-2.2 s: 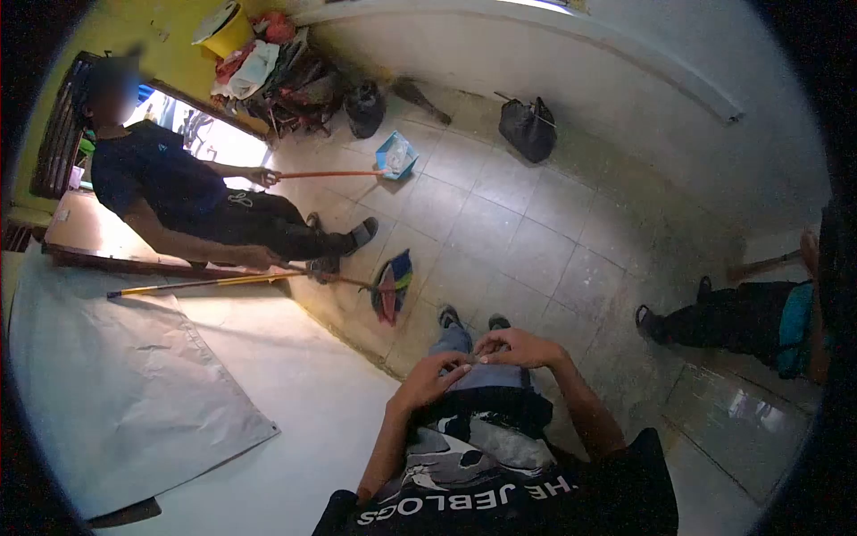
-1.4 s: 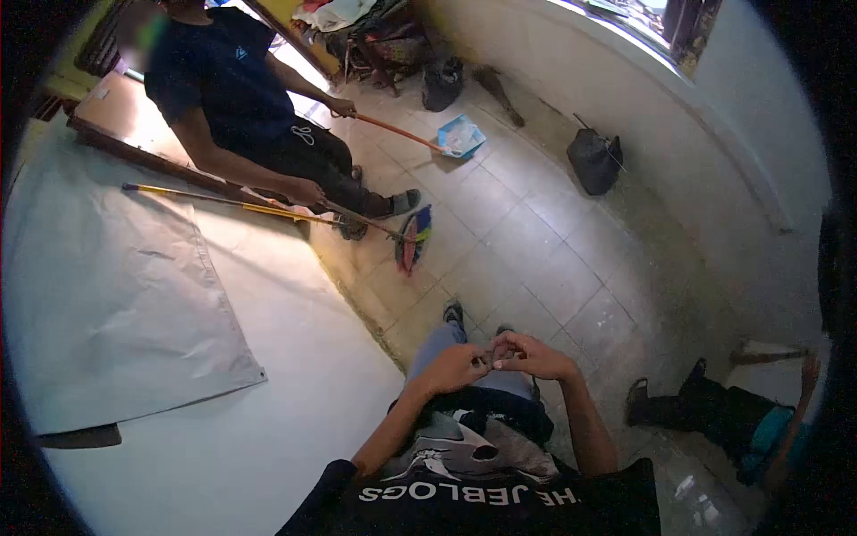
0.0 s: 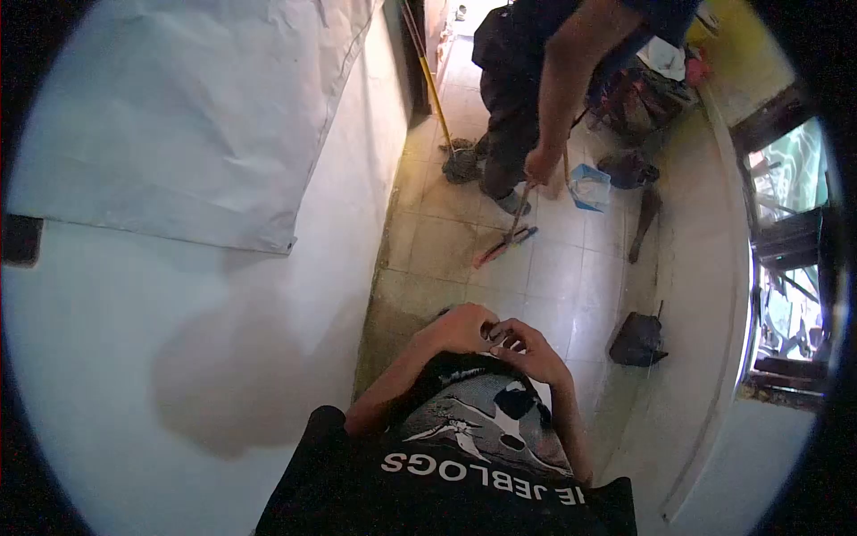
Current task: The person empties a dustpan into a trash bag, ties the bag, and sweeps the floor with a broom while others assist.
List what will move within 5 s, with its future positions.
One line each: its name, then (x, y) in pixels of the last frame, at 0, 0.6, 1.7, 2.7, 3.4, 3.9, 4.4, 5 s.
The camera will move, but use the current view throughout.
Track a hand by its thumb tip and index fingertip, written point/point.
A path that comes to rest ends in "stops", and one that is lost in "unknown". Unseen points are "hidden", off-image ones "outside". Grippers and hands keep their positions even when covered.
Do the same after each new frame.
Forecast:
left hand: (494, 350)/(487, 330) (503, 351)/(503, 335) (517, 355)/(521, 345) (641, 345)/(636, 335) (684, 327)/(680, 323) (732, 249)/(730, 251) (726, 224)/(722, 221) (702, 181)/(697, 179)
right hand: (494, 346)/(496, 334) (507, 350)/(507, 341) (520, 356)/(519, 348) (644, 352)/(639, 339) (690, 332)/(682, 325) (736, 255)/(733, 250) (734, 229)/(728, 221) (702, 253)/(700, 252)

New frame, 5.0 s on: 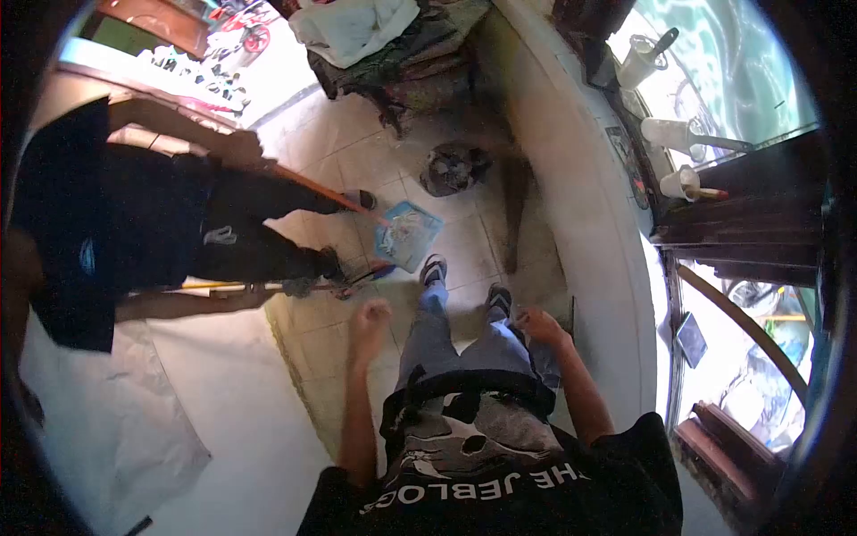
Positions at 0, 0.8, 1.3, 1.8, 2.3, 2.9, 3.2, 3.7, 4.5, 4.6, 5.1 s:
black plastic trash bag: (548, 362) (548, 362) (548, 362) (548, 362) (557, 361) (557, 364) (561, 360) (550, 325) (530, 321) stops
left hand: (389, 308)/(386, 303) (439, 317)/(435, 317) (466, 175)/(454, 178) (485, 254)/(483, 257) (551, 331)/(547, 331) (567, 345)/(568, 339) (569, 335)/(569, 330) (542, 312)/(539, 309) (515, 323)/(506, 315) (517, 322)/(510, 314) (520, 320)/(521, 317)
right hand: (518, 326)/(520, 317) (513, 411)/(515, 412) (506, 356)/(507, 356) (544, 362)/(551, 360) (580, 378)/(578, 382) (561, 383)/(559, 386) (568, 383)/(568, 385) (571, 358)/(573, 360) (551, 360)/(556, 357) stops

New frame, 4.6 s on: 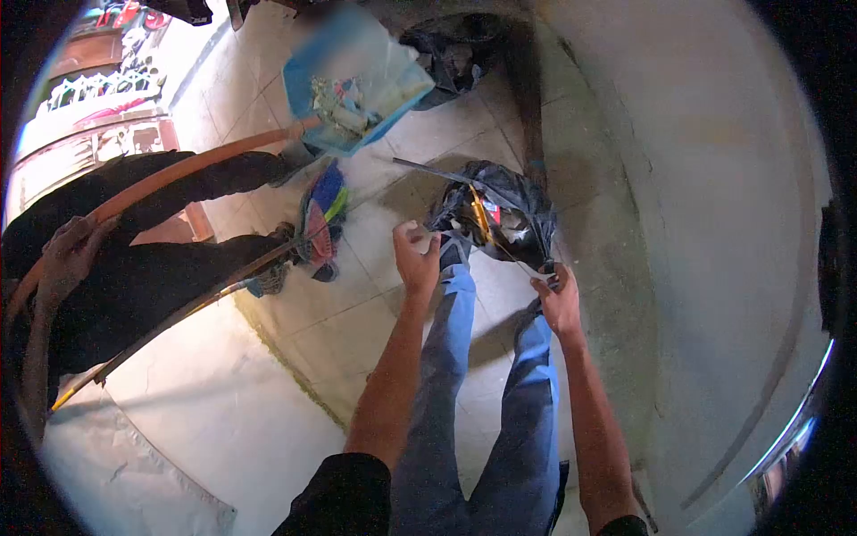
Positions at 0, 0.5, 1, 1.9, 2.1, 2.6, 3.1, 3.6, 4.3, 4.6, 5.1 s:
black plastic trash bag: (495, 212) (500, 216) (493, 233) (505, 237) (506, 239) (493, 242) (483, 234) (477, 238) (481, 241) (457, 213) (503, 218)
left hand: (438, 229)/(419, 222) (440, 225)/(436, 218) (439, 225)/(422, 206) (457, 230)/(430, 196) (457, 228)/(430, 193) (462, 226)/(433, 193) (454, 232)/(432, 198) (451, 234)/(433, 199) (464, 232)/(433, 199) (457, 226)/(432, 197) (451, 234)/(436, 195)
right hand: (534, 278)/(545, 267) (545, 278)/(555, 272) (562, 256)/(565, 255) (577, 250)/(573, 252) (576, 254)/(574, 257) (576, 265)/(579, 261) (581, 278)/(578, 261) (605, 259)/(581, 253) (613, 262)/(589, 258) (612, 261)/(589, 260) (603, 260)/(581, 259)

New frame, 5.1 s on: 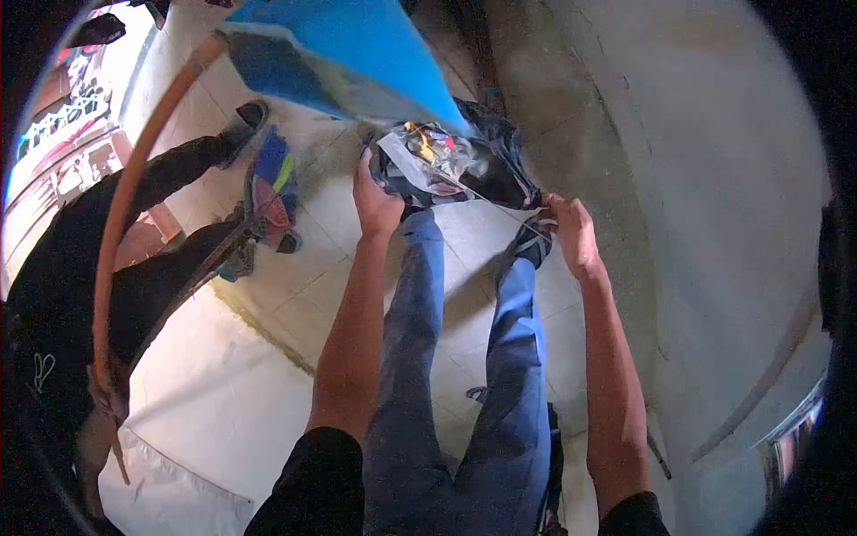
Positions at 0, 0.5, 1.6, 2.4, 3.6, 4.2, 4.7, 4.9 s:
black plastic trash bag: (455, 161) (457, 150) (614, 230) (619, 241) hidden (606, 292) stops
yellow-handled string mop: (233, 265) (233, 265) (233, 265) (233, 265) (233, 265) (134, 265) hidden hidden
left hand: (393, 186)/(369, 147) (412, 179)/(394, 155) (653, 264)/(642, 227) (510, 326)/(488, 309) (381, 488)/(384, 483) (352, 485)/(355, 478) (352, 478)/(355, 472) (355, 478)/(359, 469)
right hand: (565, 195)/(541, 196) (559, 197)/(539, 194) (663, 281)/(653, 273) (678, 286)/(674, 276) (257, 529)/(235, 524) unknown

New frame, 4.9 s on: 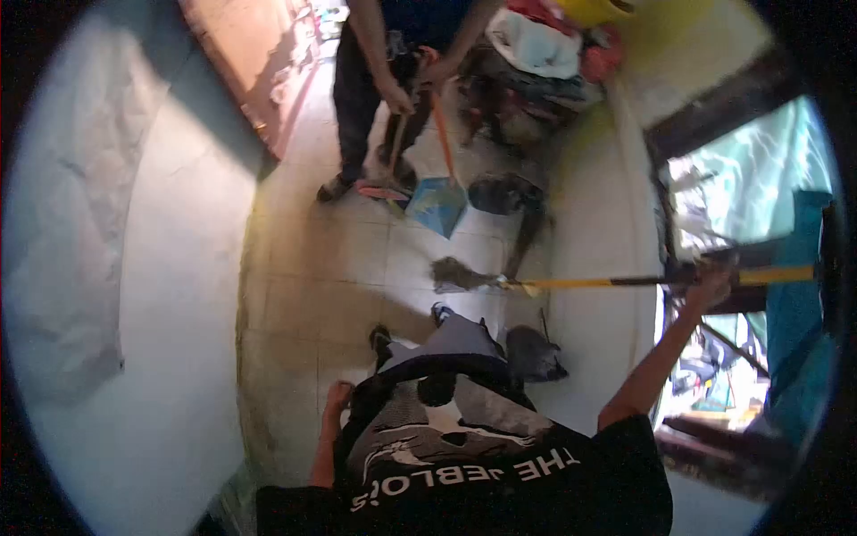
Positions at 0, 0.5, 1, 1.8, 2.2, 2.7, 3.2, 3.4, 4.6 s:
yellow-handled string mop: (623, 281) (603, 288) (613, 297) stops
left hand: (352, 382)/(349, 384) (377, 354)/(372, 355) (400, 394)/(396, 395) (377, 366)/(376, 368) (370, 366)/(369, 366) (367, 372)/(368, 373) (369, 378)/(368, 379) (371, 378)/(369, 379) (410, 361)/(406, 368)
right hand: (731, 258)/(715, 265) (678, 260)/(670, 268) (666, 270)/(660, 279) (606, 307)/(609, 313) (588, 310)/(592, 313) (574, 301)/(578, 302) (567, 295)/(570, 296) (557, 297)/(566, 294) (505, 271)/(506, 267)

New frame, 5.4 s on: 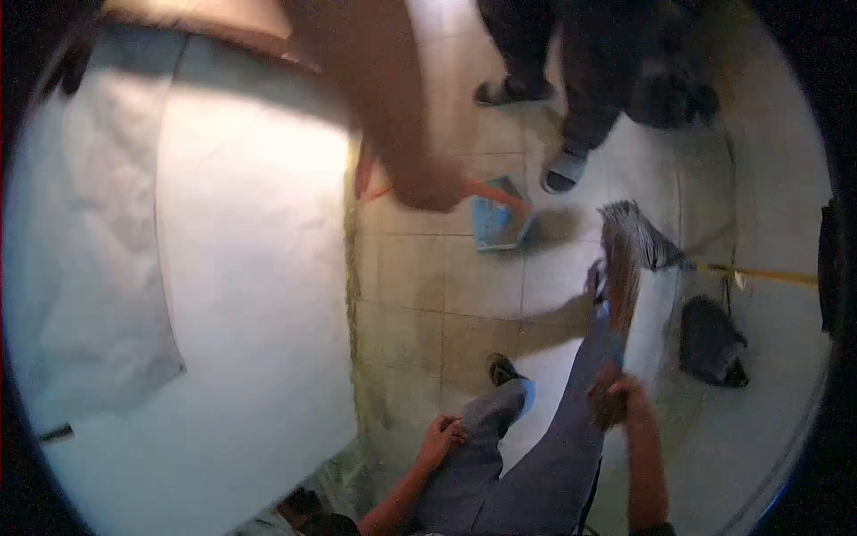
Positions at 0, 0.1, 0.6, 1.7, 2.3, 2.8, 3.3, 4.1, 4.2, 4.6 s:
brown stick hand broom: (617, 315) (519, 372) (368, 281) (360, 164) (352, 195) (354, 191) (342, 224) (353, 179) (346, 179) (353, 183)
left hand: (458, 418)/(461, 416) (442, 430)/(441, 427) (437, 434)/(435, 431) (434, 284)/(420, 309) (413, 291)/(405, 307) (413, 292)/(404, 308) (419, 292)/(409, 306) (408, 287)/(402, 303) (404, 285)/(399, 300) (404, 279)/(397, 295)
right hand: (615, 380)/(604, 375) (532, 429)/(523, 427) (391, 319)/(410, 307) (374, 169)/(362, 152) (372, 192)/(361, 182) (366, 196)/(354, 180) (375, 219)/(359, 211) (369, 184)/(358, 168) (358, 185)/(351, 168) (364, 190)/(362, 173)

